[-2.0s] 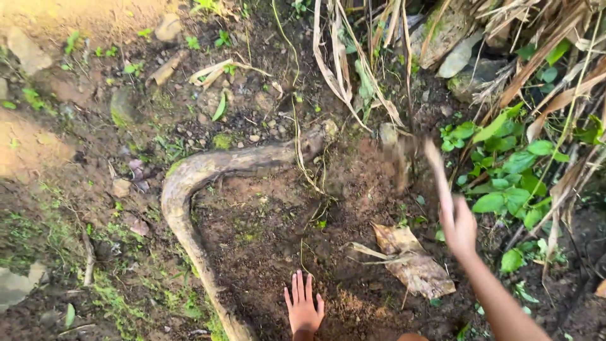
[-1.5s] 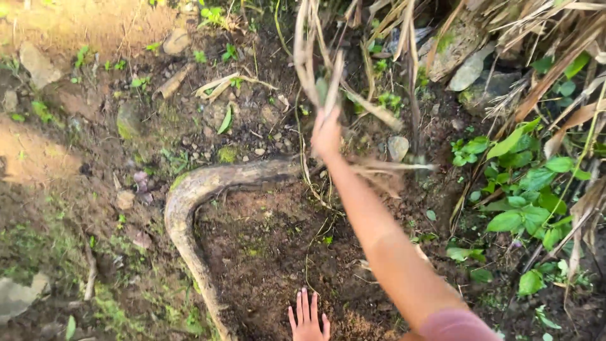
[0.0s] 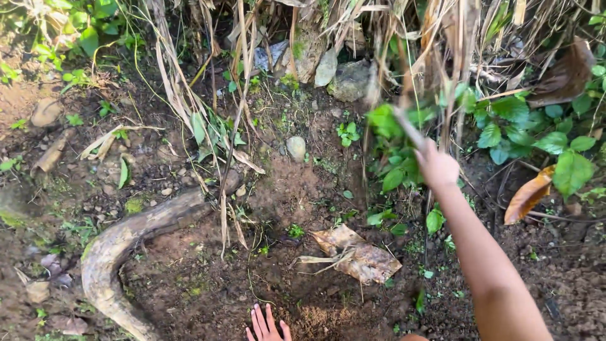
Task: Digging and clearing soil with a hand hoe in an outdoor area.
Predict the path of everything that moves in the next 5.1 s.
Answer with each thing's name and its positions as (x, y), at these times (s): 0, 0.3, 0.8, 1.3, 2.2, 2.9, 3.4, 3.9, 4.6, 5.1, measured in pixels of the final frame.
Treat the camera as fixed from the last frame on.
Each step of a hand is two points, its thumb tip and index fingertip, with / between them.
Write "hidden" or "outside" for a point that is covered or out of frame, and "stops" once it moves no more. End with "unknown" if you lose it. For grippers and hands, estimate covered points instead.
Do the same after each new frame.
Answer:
hand hoe with wooden handle: (411, 131) (438, 192) (412, 292) (438, 274) (372, 228) (364, 210) (467, 164) (500, 157) (426, 186) (440, 268)
right hand: (414, 150)/(428, 146) (433, 224)/(446, 221) (411, 314)/(420, 314) (446, 306)/(444, 303) (375, 254)/(387, 243) (369, 237)/(372, 238) (458, 167)/(450, 173) (479, 162)/(466, 169) (411, 206)/(408, 213) (420, 301)/(435, 302)

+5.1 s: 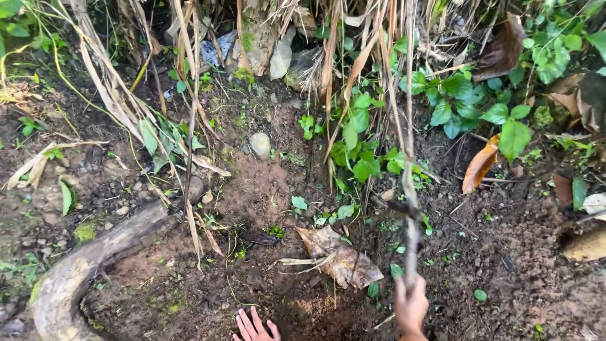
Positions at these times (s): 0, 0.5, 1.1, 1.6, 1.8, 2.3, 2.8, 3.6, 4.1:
hand hoe with wooden handle: (412, 242) (558, 333) (344, 57) (270, 78) (274, 83) (129, 151) (344, 222) (281, 41) (244, 160)
left hand: (267, 318)/(250, 302) (267, 318)/(250, 303) (270, 314)/(250, 300) (270, 315)/(252, 298) (267, 315)/(250, 300) (273, 313)/(256, 297) (271, 319)/(252, 306) (278, 313)/(260, 297) (274, 315)/(256, 300)
right hand: (397, 275)/(410, 273) (502, 310)/(501, 319) (338, 68)/(336, 72) (266, 111)/(280, 96) (267, 126)/(285, 102) (131, 179)/(134, 168) (373, 261)/(366, 254) (281, 56)/(294, 59) (262, 174)/(262, 158)

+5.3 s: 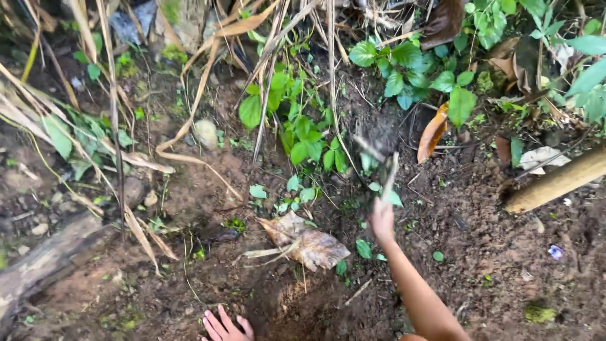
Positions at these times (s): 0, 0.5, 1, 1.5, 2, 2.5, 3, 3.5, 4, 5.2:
hand hoe with wooden handle: (390, 177) (385, 182) (407, 179) (385, 191) (363, 224) (407, 210) (418, 212) (367, 202) (310, 198) (411, 264)
right hand: (375, 197)/(374, 202) (376, 203)/(377, 208) (393, 192)/(395, 195) (378, 207)/(377, 214) (359, 247)/(359, 255) (387, 225)/(384, 236) (398, 221)/(391, 229) (347, 219)/(345, 227) (303, 225)/(302, 230) (406, 295)/(411, 306)

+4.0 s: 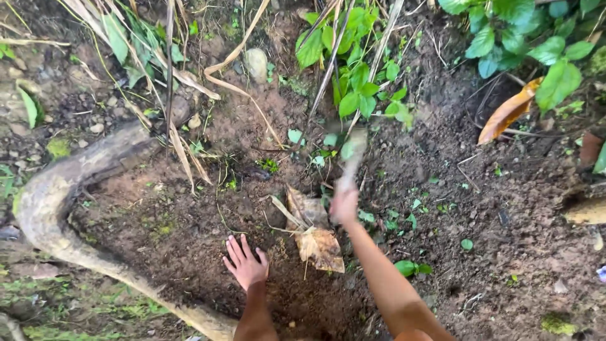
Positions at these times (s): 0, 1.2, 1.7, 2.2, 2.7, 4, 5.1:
hand hoe with wooden handle: (352, 161) (442, 251) (435, 208) (373, 206) (378, 197) (213, 150) (375, 195)
right hand: (339, 187)/(336, 191) (428, 280)/(430, 291) (412, 227)/(407, 233) (371, 227)/(365, 240) (372, 219)/(370, 231) (225, 177)/(229, 182) (376, 224)/(374, 231)

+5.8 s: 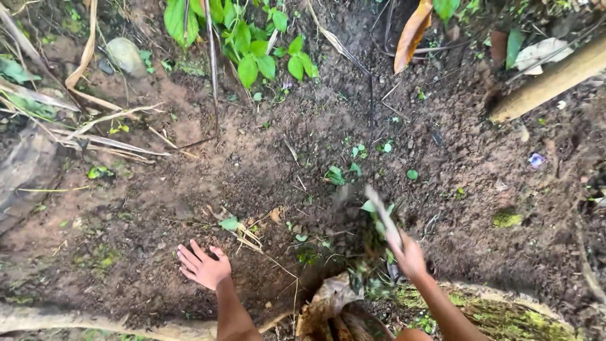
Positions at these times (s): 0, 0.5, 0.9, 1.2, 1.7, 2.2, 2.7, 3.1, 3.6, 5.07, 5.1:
hand hoe with wooden handle: (382, 212) (349, 202) (367, 173) (364, 177) (374, 191) (405, 175) (427, 152) (465, 171) (428, 220) (381, 143) (382, 142)
left hand: (210, 246)/(188, 237) (210, 246)/(190, 237) (210, 249)/(188, 240) (209, 249)/(187, 241) (210, 247)/(189, 239) (210, 249)/(192, 241) (213, 246)/(193, 240) (211, 247)/(192, 242) (212, 245)/(187, 238) (249, 298)/(206, 280) (249, 299)/(206, 281)
right hand: (389, 236)/(396, 228) (354, 220)/(364, 219) (359, 198)/(361, 203) (354, 204)/(356, 212) (368, 212)/(367, 215) (397, 196)/(395, 200) (410, 169)/(414, 174) (442, 188)/(437, 197) (417, 243)/(416, 249) (360, 167)/(360, 175) (363, 161)/(363, 170)

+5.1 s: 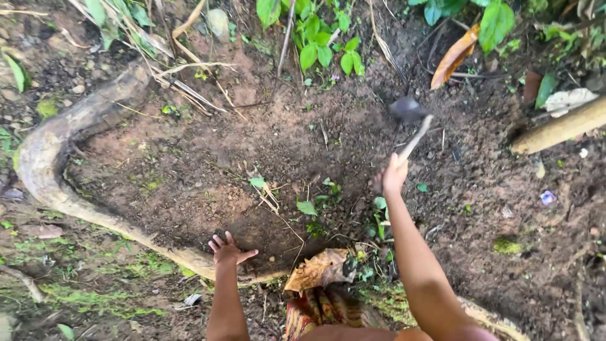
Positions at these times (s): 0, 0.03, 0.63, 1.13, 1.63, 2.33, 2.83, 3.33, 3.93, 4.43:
hand hoe with wooden handle: (415, 139) (416, 139) (381, 172) (364, 177) (277, 180) (375, 135) (366, 204) (394, 159) (407, 160) (367, 238)
left hand: (261, 253)/(227, 228) (261, 253)/(227, 229) (261, 255)/(228, 230) (261, 257)/(228, 233) (258, 257)/(227, 234) (261, 261)/(229, 234) (263, 258)/(232, 233) (263, 259)/(231, 230) (263, 264)/(232, 233) (258, 270)/(238, 243)
right hand: (390, 158)/(388, 166) (394, 153)/(392, 162) (370, 187)/(372, 191) (358, 201)/(359, 207) (287, 200)/(295, 199) (362, 156)/(366, 161) (362, 230)/(370, 230) (373, 174)/(380, 176) (385, 167)/(385, 173) (378, 260)/(386, 252)

